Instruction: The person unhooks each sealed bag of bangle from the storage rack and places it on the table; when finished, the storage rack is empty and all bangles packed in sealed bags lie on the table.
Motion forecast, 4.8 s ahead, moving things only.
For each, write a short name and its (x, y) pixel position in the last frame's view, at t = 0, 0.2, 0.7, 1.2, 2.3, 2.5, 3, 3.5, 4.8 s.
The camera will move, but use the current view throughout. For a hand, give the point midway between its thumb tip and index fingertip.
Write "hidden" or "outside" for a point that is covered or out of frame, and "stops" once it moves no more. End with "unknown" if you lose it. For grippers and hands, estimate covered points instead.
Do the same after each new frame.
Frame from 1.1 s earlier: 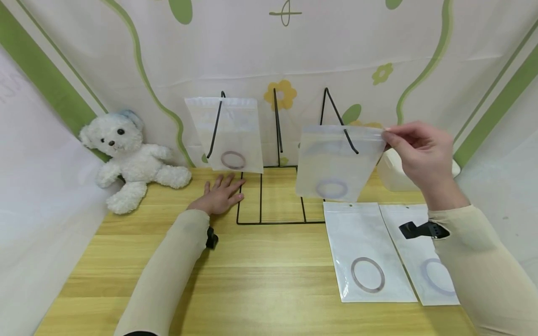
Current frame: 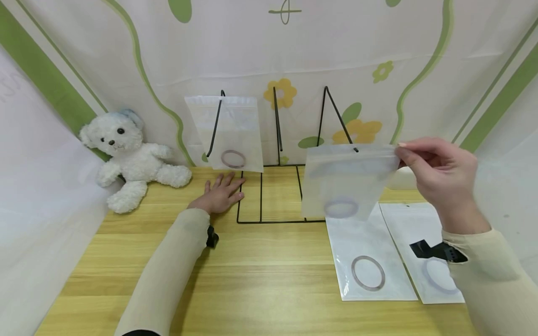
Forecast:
sealed bag with lavender bangle: (347, 181) (349, 183) (343, 189) (324, 202) (294, 205) (293, 207) (294, 228) (295, 240) (297, 248)
right hand: (404, 151) (406, 153) (403, 162) (378, 177) (330, 167) (327, 167) (319, 184) (315, 195) (316, 202)

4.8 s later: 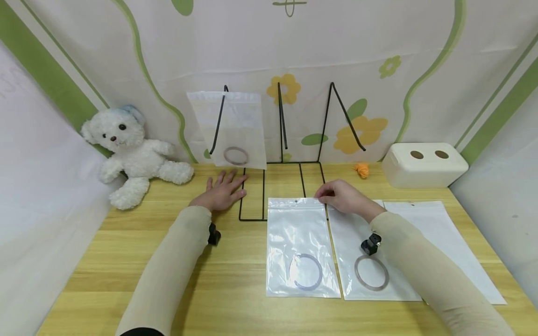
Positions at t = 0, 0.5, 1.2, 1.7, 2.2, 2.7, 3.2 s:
right hand: (319, 200) (320, 196) (323, 175) stops

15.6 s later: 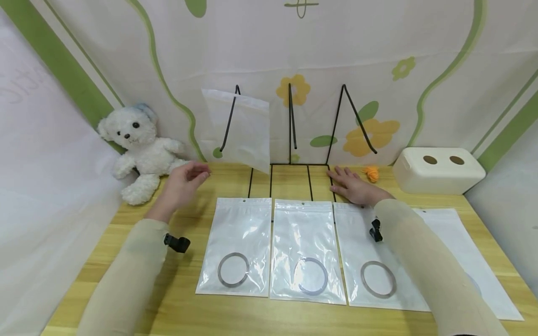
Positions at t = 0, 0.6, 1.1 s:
left hand: (206, 170) (198, 130) (199, 102)

